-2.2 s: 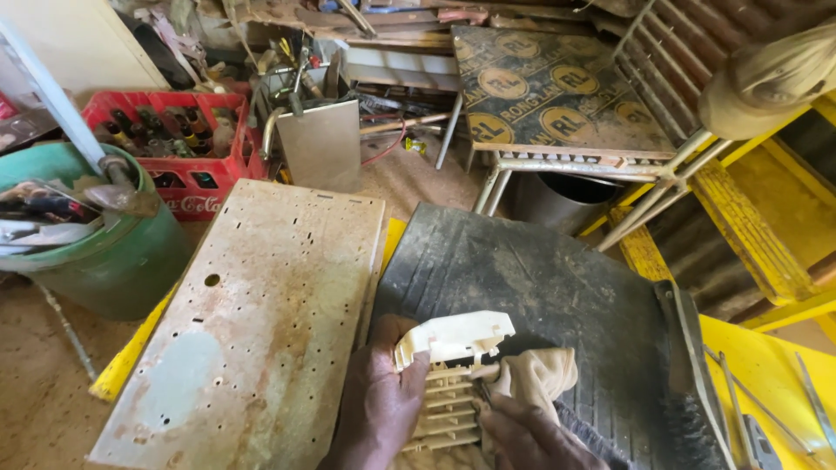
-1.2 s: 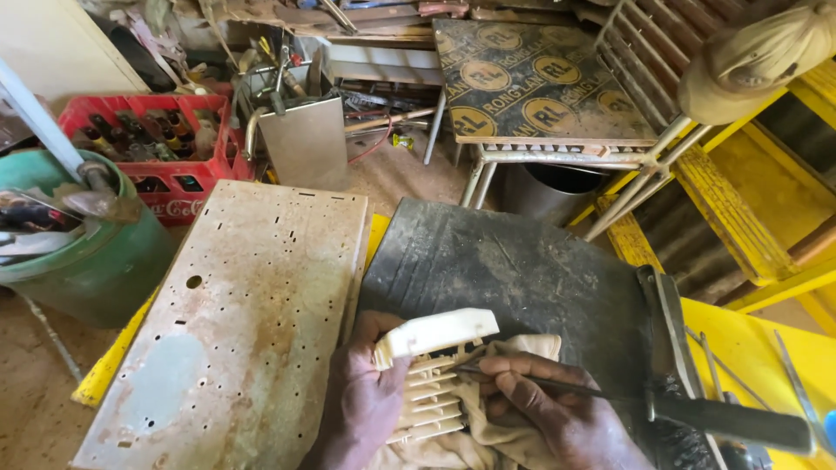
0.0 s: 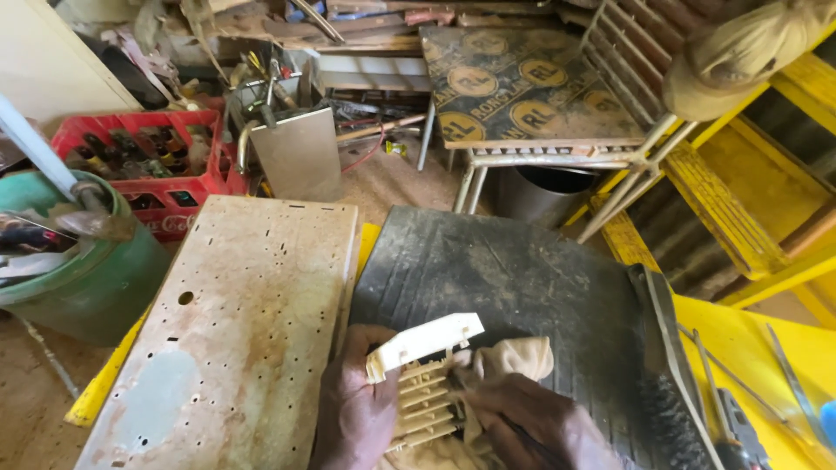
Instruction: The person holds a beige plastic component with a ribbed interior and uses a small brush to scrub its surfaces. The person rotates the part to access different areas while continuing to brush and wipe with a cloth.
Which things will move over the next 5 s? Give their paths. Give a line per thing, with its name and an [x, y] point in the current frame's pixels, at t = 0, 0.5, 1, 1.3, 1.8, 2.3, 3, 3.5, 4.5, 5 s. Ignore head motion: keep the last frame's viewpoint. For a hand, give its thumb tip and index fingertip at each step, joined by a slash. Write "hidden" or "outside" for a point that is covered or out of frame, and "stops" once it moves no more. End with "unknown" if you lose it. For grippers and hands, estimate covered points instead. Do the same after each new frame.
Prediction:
beige ribbed plastic component: [423, 373] [426, 368] [428, 371] [421, 368] [428, 370] [431, 369] [427, 363] [412, 348] [422, 338] [419, 333]
black-handled screwdriver: [538, 448] [598, 450] [644, 436] [628, 426] [629, 426] [628, 422] [637, 418] [566, 447] [565, 445] [490, 454]
tan cloth rag: [494, 385] [489, 399] [484, 403] [480, 412] [481, 414] [484, 413] [486, 411] [468, 401] [461, 400] [477, 382]
left hand: [393, 357]/[392, 350] [395, 347]/[390, 349] [395, 348]/[393, 352] [395, 349]/[389, 348] [402, 348]/[401, 350] [404, 345]/[403, 344] [399, 356]/[395, 341] [391, 335]/[384, 330] [397, 333]/[395, 320] [386, 326]/[395, 314]
right hand: [480, 416]/[450, 391] [511, 423]/[485, 425] [500, 425]/[481, 427] [506, 389]/[482, 381] [508, 397]/[487, 397] [512, 399]/[490, 402] [547, 410]/[517, 413] [473, 412]/[449, 413] [466, 412]/[461, 399] [439, 426]/[429, 419]

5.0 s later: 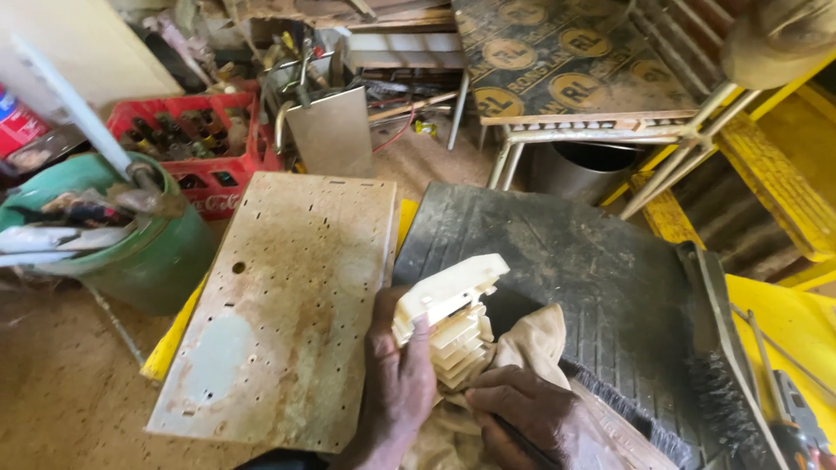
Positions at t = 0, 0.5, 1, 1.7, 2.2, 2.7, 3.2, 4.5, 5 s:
black-handled screwdriver: [525, 444] [503, 451] [515, 438] [511, 442] [509, 446] [522, 449] hidden hidden [551, 447]
tan cloth rag: [512, 369] [514, 369] [524, 364] [515, 368] [515, 371] [518, 372] [519, 371] [517, 376] [498, 379]
left hand: [418, 309]/[426, 298] [417, 315]/[426, 298] [400, 307]/[414, 289] [401, 299]/[414, 281] [398, 305]/[409, 291] [407, 317]/[417, 303] [401, 306]/[413, 290] [432, 324]/[437, 304] [426, 307]/[430, 298]
right hand: [472, 413]/[462, 405] [464, 428]/[455, 416] [482, 409]/[474, 400] [485, 426]/[493, 376] [473, 423]/[466, 415] [471, 426]/[457, 407] [462, 417]/[459, 398] [457, 425]/[448, 405] [509, 428]/[488, 411]

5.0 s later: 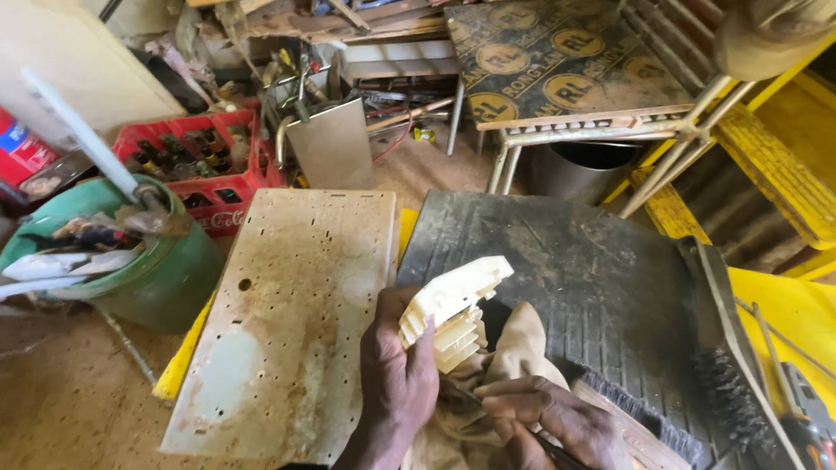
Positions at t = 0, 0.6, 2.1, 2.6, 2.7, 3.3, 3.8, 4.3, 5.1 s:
beige ribbed plastic component: [453, 311] [454, 315] [450, 328] [449, 319] [451, 318] [447, 316] [456, 318] [458, 319] [472, 321]
black-handled screwdriver: [549, 446] [527, 443] [614, 438] [588, 428] [607, 451] [545, 406] [556, 429] hidden hidden
tan cloth rag: [494, 381] [499, 380] [505, 395] [494, 400] [493, 397] [484, 395] [485, 396] [526, 356] [530, 355]
left hand: [423, 312]/[426, 303] [426, 318]/[429, 307] [416, 308]/[422, 301] [417, 307]/[422, 304] [419, 308]/[423, 304] [416, 306]/[420, 303] [431, 322]/[433, 316] [431, 331]/[430, 312] [449, 327]/[453, 315]
right hand: [506, 430]/[486, 414] [502, 436]/[491, 420] [548, 414]/[534, 389] [543, 405]/[529, 385] [550, 416]/[538, 412] [528, 453]/[506, 422] [503, 411]/[484, 385] [472, 402]/[465, 387] [487, 403]/[477, 389]

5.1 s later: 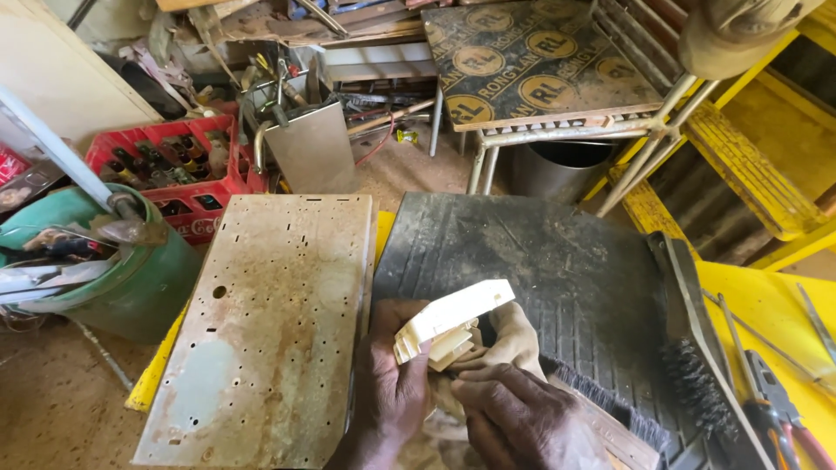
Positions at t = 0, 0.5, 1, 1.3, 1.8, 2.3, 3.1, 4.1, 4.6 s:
beige ribbed plastic component: [448, 324] [437, 326] [437, 318] [444, 324] [431, 328] [445, 330] [467, 350] [471, 341] [442, 334]
black-handled screwdriver: hidden [623, 410] [624, 409] [570, 441] [501, 415] [527, 441] hidden hidden [673, 395]
tan cloth rag: [504, 356] [470, 414] [454, 402] [463, 394] [484, 363] [472, 377] [485, 386] [495, 376] [478, 395]
left hand: [424, 330]/[429, 318] [395, 319]/[411, 305] [399, 308]/[403, 279] [417, 323]/[426, 315] [411, 313]/[416, 304] [428, 337]/[430, 320] [455, 351]/[456, 307] [448, 353]/[446, 301] [410, 326]/[427, 294]
right hand: [463, 406]/[452, 392] [466, 393]/[455, 388] [517, 372]/[497, 360] [487, 419]/[462, 397] [468, 423]/[456, 378] [483, 417]/[464, 396] [461, 427]/[436, 406] [464, 419]/[443, 404] [522, 388]/[497, 377]

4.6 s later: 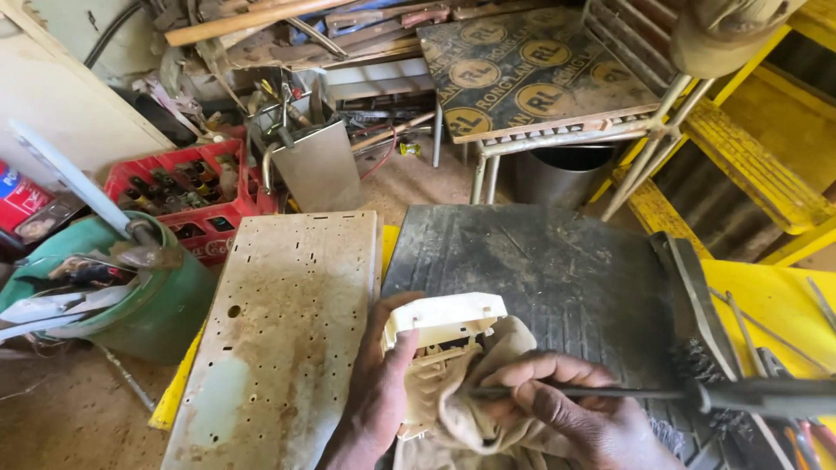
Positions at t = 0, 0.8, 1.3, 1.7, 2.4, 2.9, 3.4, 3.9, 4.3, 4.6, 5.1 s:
beige ribbed plastic component: [439, 342] [453, 316] [437, 336] [469, 345] [467, 388] [464, 386] [472, 381] [475, 384] [476, 382] [469, 387] [473, 389]
black-handled screwdriver: [673, 394] [570, 429] [607, 419] [633, 412] [696, 426] [703, 446] [697, 417] [666, 354] [643, 393] [689, 340] [662, 371]
tan cloth rag: [478, 402] [478, 377] [504, 356] [538, 376] [570, 394] [539, 367] [536, 366] [536, 349] [538, 343] [534, 357] [524, 350]
left hand: [404, 335]/[423, 303] [451, 348]/[420, 304] [430, 313]/[413, 304] [459, 353]/[404, 263] [475, 361]/[458, 293] [489, 376]/[446, 309] [493, 390]/[439, 280] [494, 362]/[451, 332] [491, 360]/[451, 334] [492, 362]/[444, 319] [485, 365]/[450, 325]
right hand: [522, 393]/[497, 383] [507, 404]/[482, 385] [497, 405]/[471, 369] [526, 358]/[511, 339] [580, 357]/[574, 353] [543, 399]/[582, 433] [547, 390]/[537, 377] [522, 360]/[502, 372] [517, 369]/[524, 408] [554, 346]/[535, 372] [518, 365]/[529, 412]

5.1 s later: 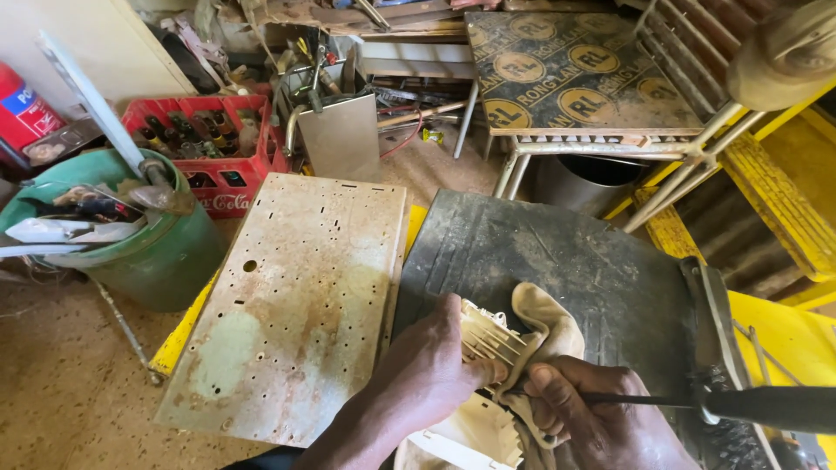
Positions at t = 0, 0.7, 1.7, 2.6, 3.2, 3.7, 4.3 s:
beige ribbed plastic component: [481, 389] [474, 388] [468, 392] [459, 382] stops
black-handled screwdriver: [686, 402] [658, 450] hidden [681, 399] [626, 448] [592, 452] hidden
left hand: [497, 367]/[465, 322] [497, 366]/[456, 333] [491, 369]/[452, 328] [483, 348]/[421, 295] [483, 352]/[424, 295] [478, 334]/[418, 289] [474, 327]/[425, 294]
right hand: [536, 373]/[537, 422] [525, 407]/[501, 375] [522, 431]/[498, 421] [565, 396]/[545, 379] [538, 414]/[511, 397] [519, 418]/[492, 400] [518, 415]/[497, 415]

